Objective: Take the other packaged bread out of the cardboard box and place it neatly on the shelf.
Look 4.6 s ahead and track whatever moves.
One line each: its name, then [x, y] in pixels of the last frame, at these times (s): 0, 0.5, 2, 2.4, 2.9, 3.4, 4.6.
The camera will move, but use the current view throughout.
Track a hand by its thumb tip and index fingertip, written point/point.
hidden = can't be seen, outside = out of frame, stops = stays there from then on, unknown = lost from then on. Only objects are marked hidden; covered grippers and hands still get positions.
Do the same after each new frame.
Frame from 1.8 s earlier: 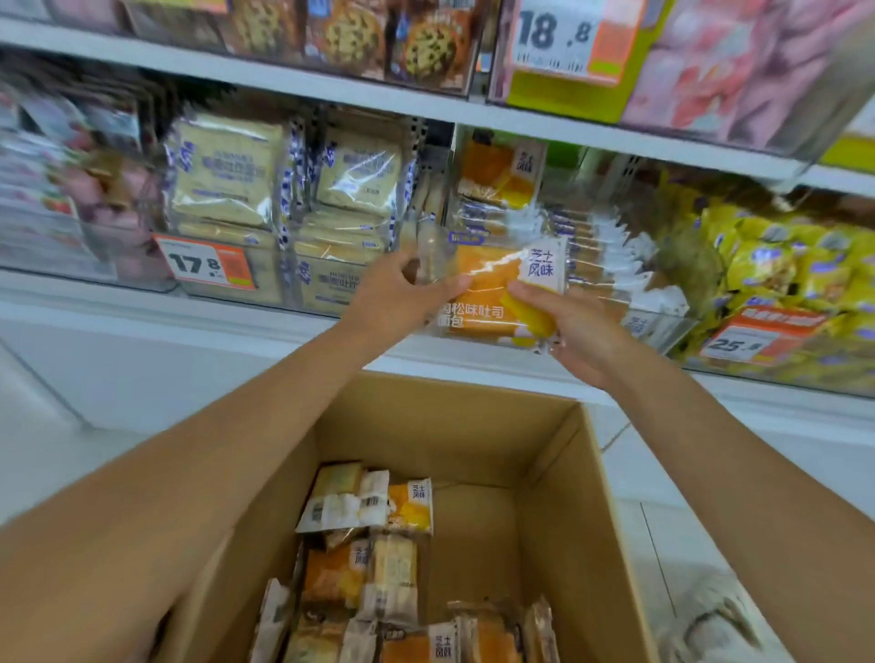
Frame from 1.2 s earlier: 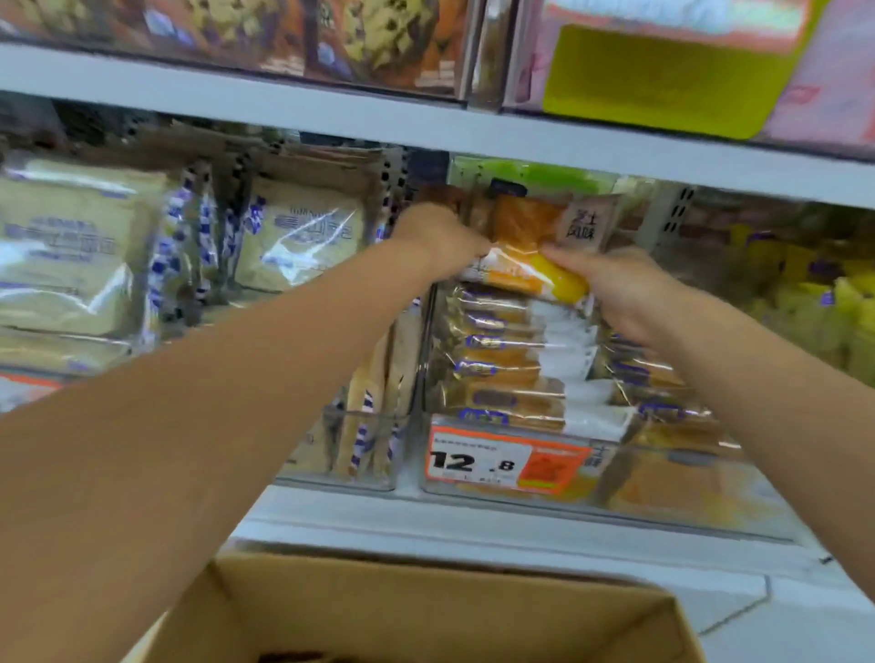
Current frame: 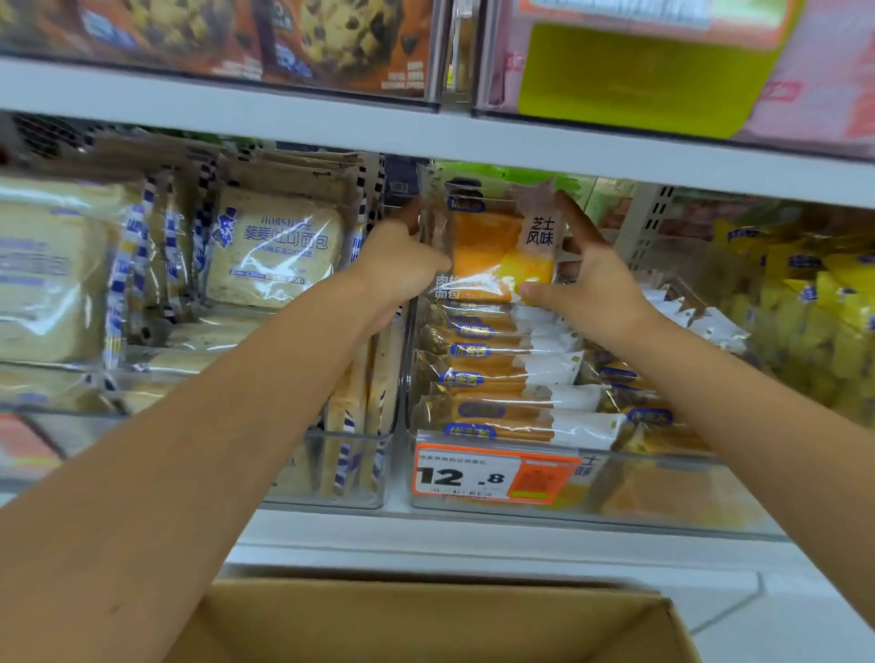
orange cheese toast packets: [495, 249] [518, 264] [518, 264] [518, 264] [518, 264] [518, 264] hidden
orange cheese toast packet: outside outside outside outside outside outside [515, 274]
orange cheese toast packet: outside outside outside outside outside outside [514, 255]
left hand: [447, 265]/[434, 219] [418, 440]/[391, 438] outside outside outside outside [468, 269]/[397, 189]
right hand: [521, 287]/[562, 189] [533, 475]/[523, 468] outside outside outside outside [534, 296]/[553, 256]

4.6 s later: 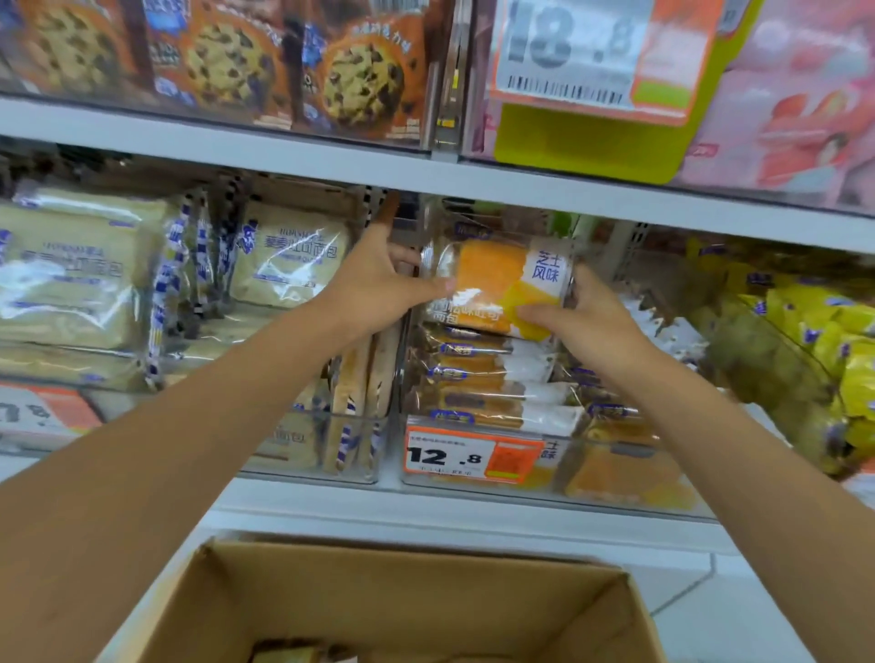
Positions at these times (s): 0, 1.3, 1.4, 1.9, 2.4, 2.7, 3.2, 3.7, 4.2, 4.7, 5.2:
left hand: [456, 280]/[397, 206] [417, 365]/[404, 351] [411, 422]/[407, 418] outside outside outside outside outside outside outside outside/[364, 652]
right hand: [515, 305]/[534, 269] [531, 377]/[536, 348] [531, 433]/[529, 431] outside outside outside outside outside outside outside [415, 606]/[385, 641]

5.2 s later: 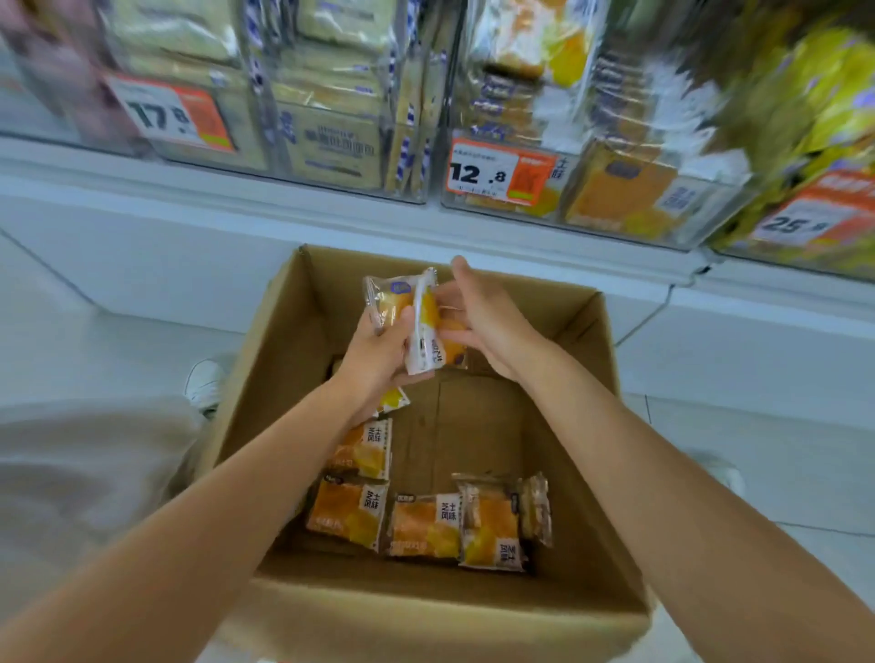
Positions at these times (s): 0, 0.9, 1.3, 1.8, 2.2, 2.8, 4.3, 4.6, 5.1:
orange cheese toast packet: [395, 306] [419, 271] [439, 237] outside [543, 5] outside hidden hidden hidden
orange cheese toast packet: [435, 332] [449, 300] [459, 259] [560, 45] [530, 76] [531, 72] [534, 81] stops
orange cheese toast packet: [425, 526] [425, 526] [425, 526] [425, 526] [425, 526] [425, 526] [425, 526] [425, 526] [413, 450]
left hand: [414, 305]/[416, 303] [456, 295]/[463, 280] [451, 228]/[462, 236] [562, 27]/[521, 20] [514, 90]/outside [494, 109]/outside [385, 369]/[379, 365] [363, 423]/[361, 420] [403, 433]/[391, 409]
right hand: [451, 263]/[430, 294] [445, 253]/[487, 206] [445, 252]/[472, 172] [561, 26]/[605, 25] [531, 87]/outside [531, 95]/outside [458, 422]/[453, 406] [429, 505]/[424, 482] [420, 444]/[414, 433]

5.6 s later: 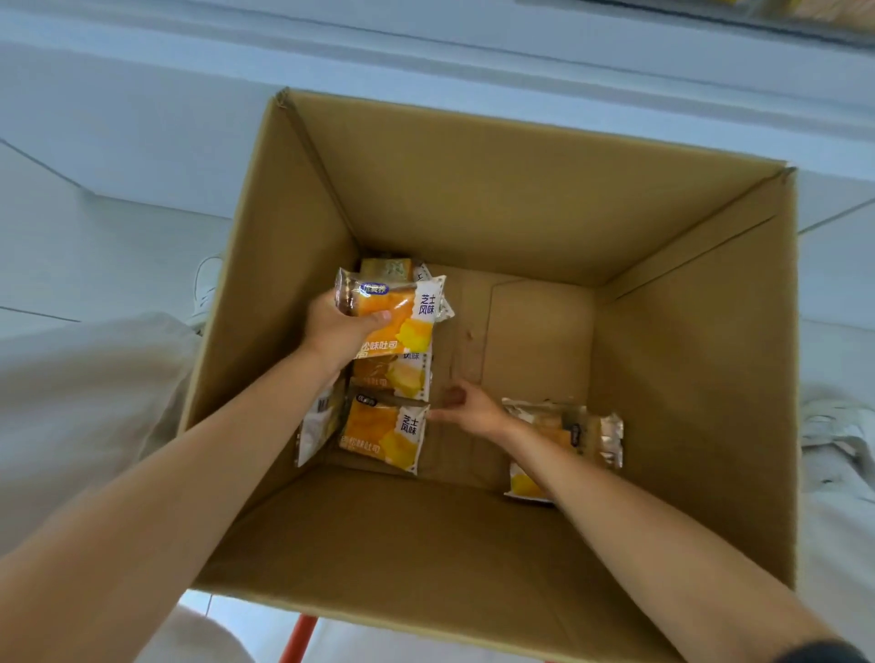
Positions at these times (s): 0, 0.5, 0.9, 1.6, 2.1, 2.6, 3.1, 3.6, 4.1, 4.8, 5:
orange cheese toast packet: [392, 314] [398, 302] [504, 297] outside outside outside outside outside outside hidden hidden
orange cheese toast packet: [384, 431] [464, 360] [524, 290] outside outside outside outside outside outside outside outside
left hand: [390, 315]/[376, 296] [396, 299]/[383, 281] [436, 210]/[504, 258] unknown
right hand: [425, 418]/[444, 391] [495, 339]/[486, 345] [603, 234]/[589, 228] outside outside outside outside outside outside unknown

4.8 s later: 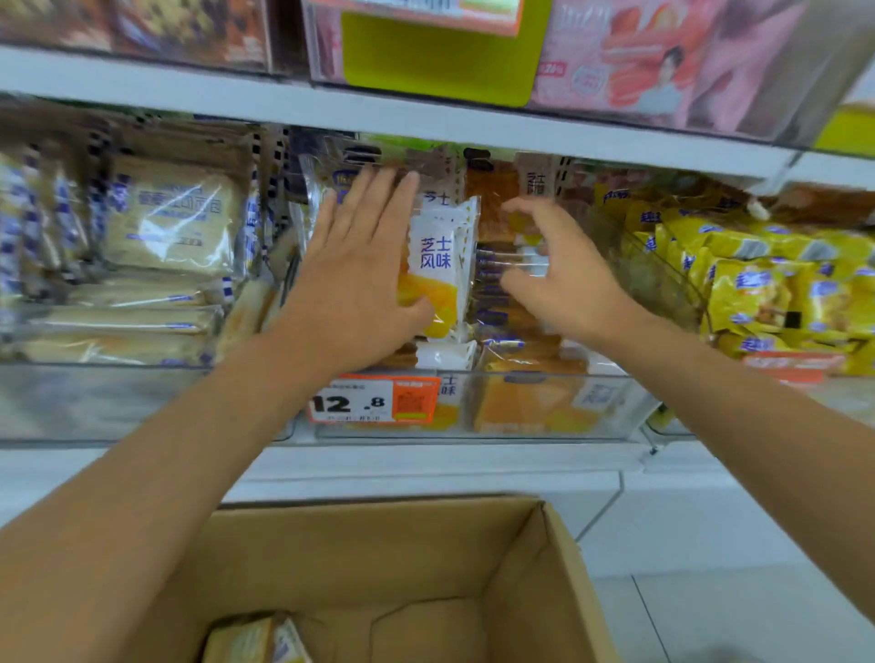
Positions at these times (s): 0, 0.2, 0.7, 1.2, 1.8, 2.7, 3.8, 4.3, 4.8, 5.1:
orange cheese toast packet: outside outside outside outside outside outside [394, 606] [581, 275] [516, 220] [515, 217]
orange cheese toast packet: outside outside outside outside outside outside [418, 641] [599, 269] [520, 227] [519, 225]
left hand: [422, 293]/[409, 187] [384, 308]/[383, 269] [336, 529]/[336, 522] outside outside outside [398, 547]/[395, 528] [440, 284]/[427, 198] [440, 293]/[425, 213] [440, 293]/[425, 213]
right hand: [504, 267]/[504, 198] [441, 288]/[453, 211] [438, 514]/[416, 493] outside outside outside [398, 589]/[429, 509] [591, 261]/[596, 252] [506, 214]/[527, 224] [497, 256]/[531, 213]

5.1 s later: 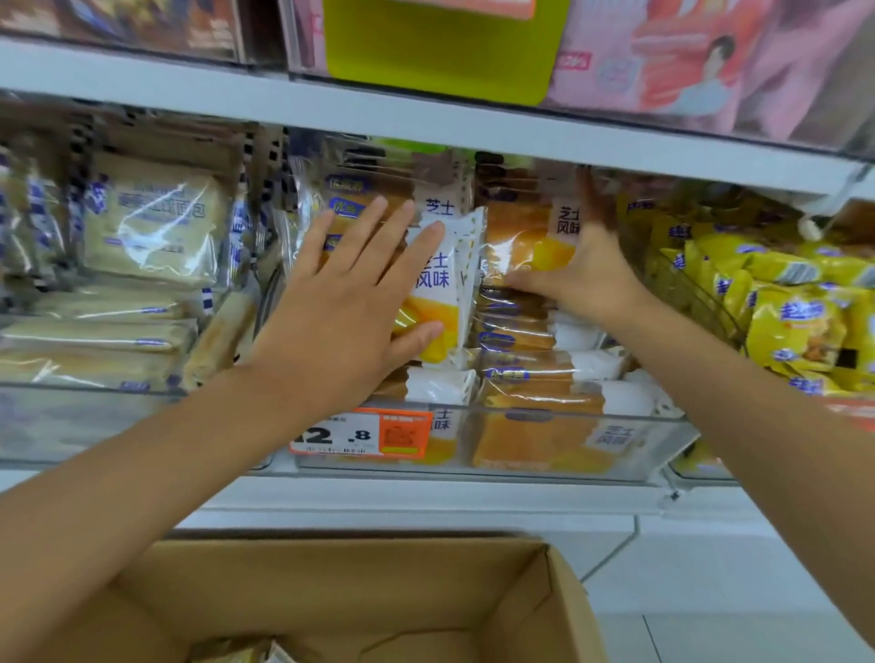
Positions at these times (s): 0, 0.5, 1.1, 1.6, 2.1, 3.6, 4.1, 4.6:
orange cheese toast packet: outside outside outside outside outside outside [522, 576] [553, 253]
orange cheese toast packet: outside outside outside outside outside outside [515, 444] [545, 264]
left hand: [436, 316]/[423, 225] [436, 320]/[424, 217] outside outside outside outside [389, 358]/[394, 449] [407, 313]/[404, 251]
right hand: [504, 273]/[545, 225] [512, 284]/[560, 185] outside outside outside outside/[365, 656] [506, 478]/[548, 417] [524, 249]/[583, 231]

